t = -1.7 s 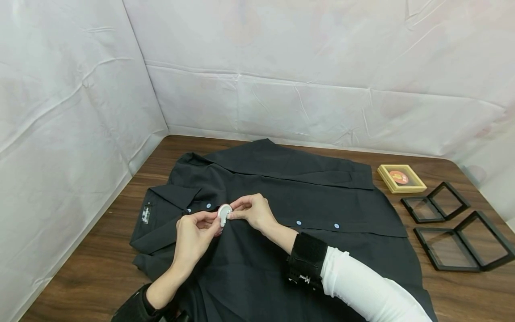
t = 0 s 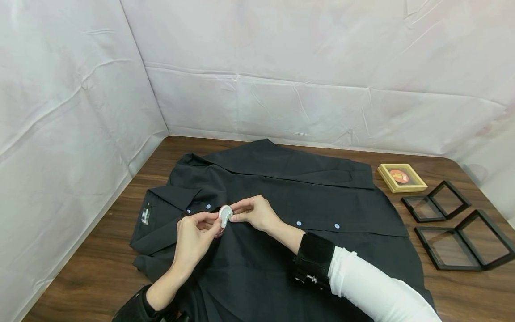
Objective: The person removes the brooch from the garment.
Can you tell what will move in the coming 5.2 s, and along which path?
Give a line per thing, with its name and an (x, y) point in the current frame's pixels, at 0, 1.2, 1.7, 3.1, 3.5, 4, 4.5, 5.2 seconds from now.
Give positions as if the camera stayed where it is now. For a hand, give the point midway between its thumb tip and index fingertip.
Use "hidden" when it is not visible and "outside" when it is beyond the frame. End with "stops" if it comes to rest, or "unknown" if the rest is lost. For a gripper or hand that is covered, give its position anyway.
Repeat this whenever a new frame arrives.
round red pin badge with white back: (225, 215) (228, 217) (229, 220) (227, 232) (224, 235) (221, 238) (233, 233) (259, 221)
left hand: (220, 220) (224, 225) (223, 229) (216, 244) (214, 248) (210, 250) (226, 242) (251, 229)
right hand: (227, 216) (245, 239) (264, 269) (287, 296) (289, 296) (290, 297) (301, 299) (298, 256)

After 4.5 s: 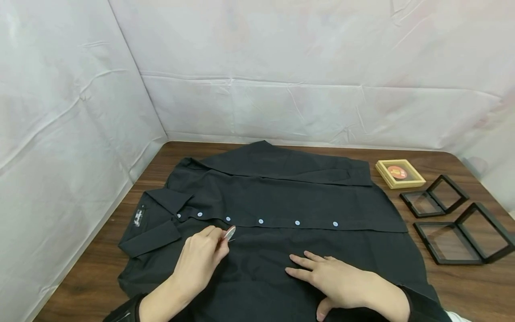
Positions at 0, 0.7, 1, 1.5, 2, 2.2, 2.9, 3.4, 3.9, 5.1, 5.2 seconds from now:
round red pin badge with white back: (229, 233) (254, 221) (269, 217) (290, 215) (295, 214) (295, 214) (296, 216) (296, 218) (296, 218) (289, 214) (289, 214)
left hand: (222, 243) (246, 229) (260, 224) (279, 220) (284, 218) stops
right hand: (299, 298) (293, 254) (290, 236) (291, 218) (297, 217) (297, 217) (296, 218) (296, 218) (295, 219) (299, 215) (300, 214)

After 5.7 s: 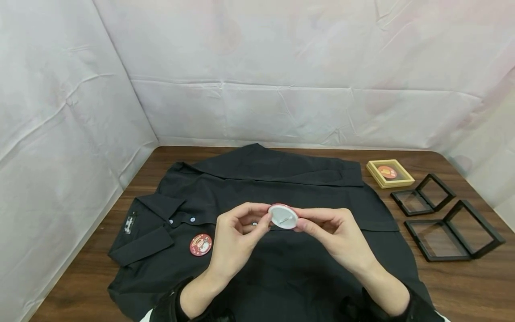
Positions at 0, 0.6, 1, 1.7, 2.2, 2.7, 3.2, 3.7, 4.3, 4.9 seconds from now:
round red pin badge with white back: (283, 216) (297, 221) (314, 219) (345, 204) (368, 195) (394, 186) (406, 187) (410, 190) (409, 194) (409, 197)
left hand: (272, 216) (268, 224) (251, 230) (216, 238) (196, 252) (191, 265) (188, 271) unknown
right hand: (294, 221) (307, 227) (323, 226) (354, 211) (376, 200) (398, 191) (412, 191) (416, 193) (414, 199) (414, 207)

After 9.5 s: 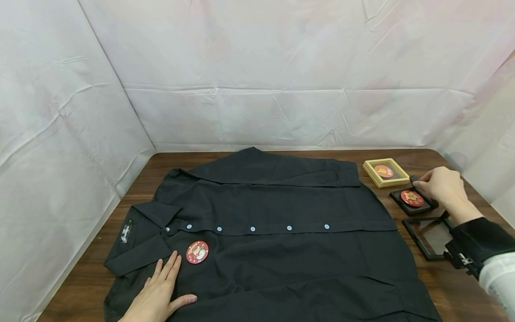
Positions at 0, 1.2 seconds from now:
right hand: (421, 185) (406, 194)

